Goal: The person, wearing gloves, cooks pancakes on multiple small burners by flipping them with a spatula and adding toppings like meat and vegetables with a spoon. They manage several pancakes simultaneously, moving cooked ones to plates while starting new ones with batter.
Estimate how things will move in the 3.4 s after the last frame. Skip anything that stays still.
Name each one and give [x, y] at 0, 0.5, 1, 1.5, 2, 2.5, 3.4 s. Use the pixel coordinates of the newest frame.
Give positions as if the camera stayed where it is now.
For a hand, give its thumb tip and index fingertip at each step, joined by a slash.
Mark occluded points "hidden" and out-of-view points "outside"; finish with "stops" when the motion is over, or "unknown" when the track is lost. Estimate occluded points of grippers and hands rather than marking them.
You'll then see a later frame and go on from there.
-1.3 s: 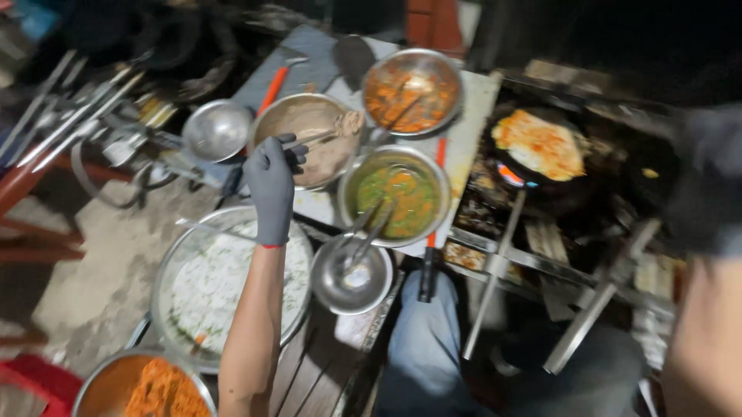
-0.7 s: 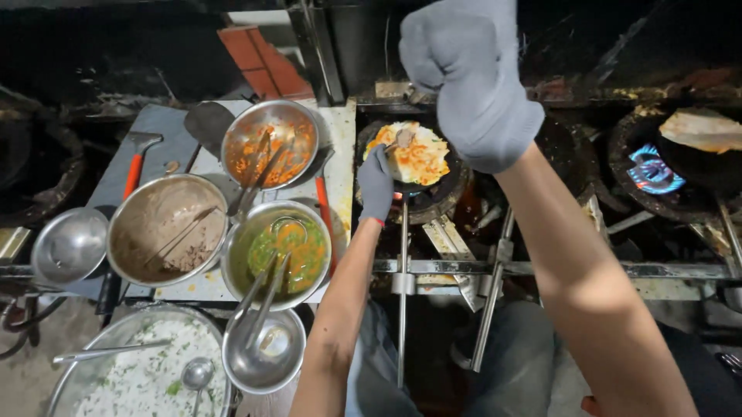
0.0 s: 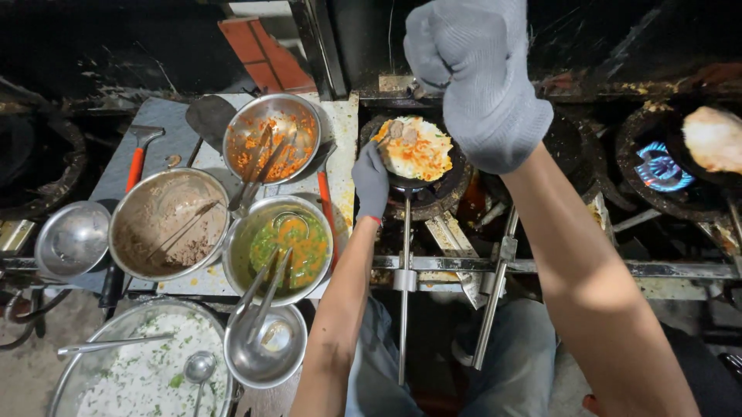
metal meat spoon: [388, 137] [397, 138] [393, 145] [387, 138] [199, 225] [184, 267] [184, 267]
black pan lid with handle: hidden hidden hidden hidden [448, 157] [395, 188] [453, 94]
left hand: [372, 149]/[376, 144] [385, 155]/[385, 145] [381, 160]/[381, 150] [373, 155]/[375, 146] [185, 238]/[204, 229] outside [394, 240]/[401, 241]
right hand: [423, 16]/[460, 76] [422, 30]/[461, 89] [435, 58]/[471, 93] [430, 87]/[476, 104] [443, 185]/[455, 196] [417, 365]/[429, 364] [466, 78]/[478, 118]

